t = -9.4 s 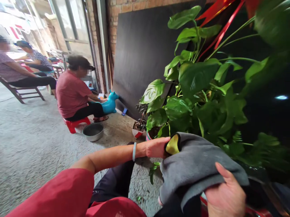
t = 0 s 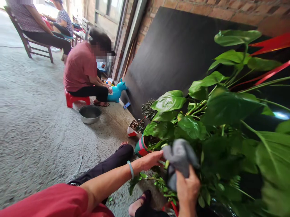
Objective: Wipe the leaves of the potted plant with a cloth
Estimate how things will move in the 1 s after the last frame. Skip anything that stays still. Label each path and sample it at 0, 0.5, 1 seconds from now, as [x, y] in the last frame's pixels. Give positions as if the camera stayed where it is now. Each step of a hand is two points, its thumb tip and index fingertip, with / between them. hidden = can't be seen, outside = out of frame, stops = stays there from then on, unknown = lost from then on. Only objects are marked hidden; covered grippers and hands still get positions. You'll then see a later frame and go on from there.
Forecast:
grey and yellow cloth: [180, 161] [193, 145] [203, 145]
left hand: [163, 152]/[169, 156] [156, 130]/[162, 133] [157, 136]/[165, 141]
right hand: [182, 167]/[186, 164] [184, 155]/[192, 155] [182, 153]/[191, 151]

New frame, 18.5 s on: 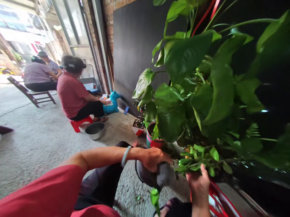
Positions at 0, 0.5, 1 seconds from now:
grey and yellow cloth: [156, 174] [182, 179] [166, 189]
left hand: [159, 167]/[171, 167] [171, 173]/[182, 173] [158, 180]/[169, 181]

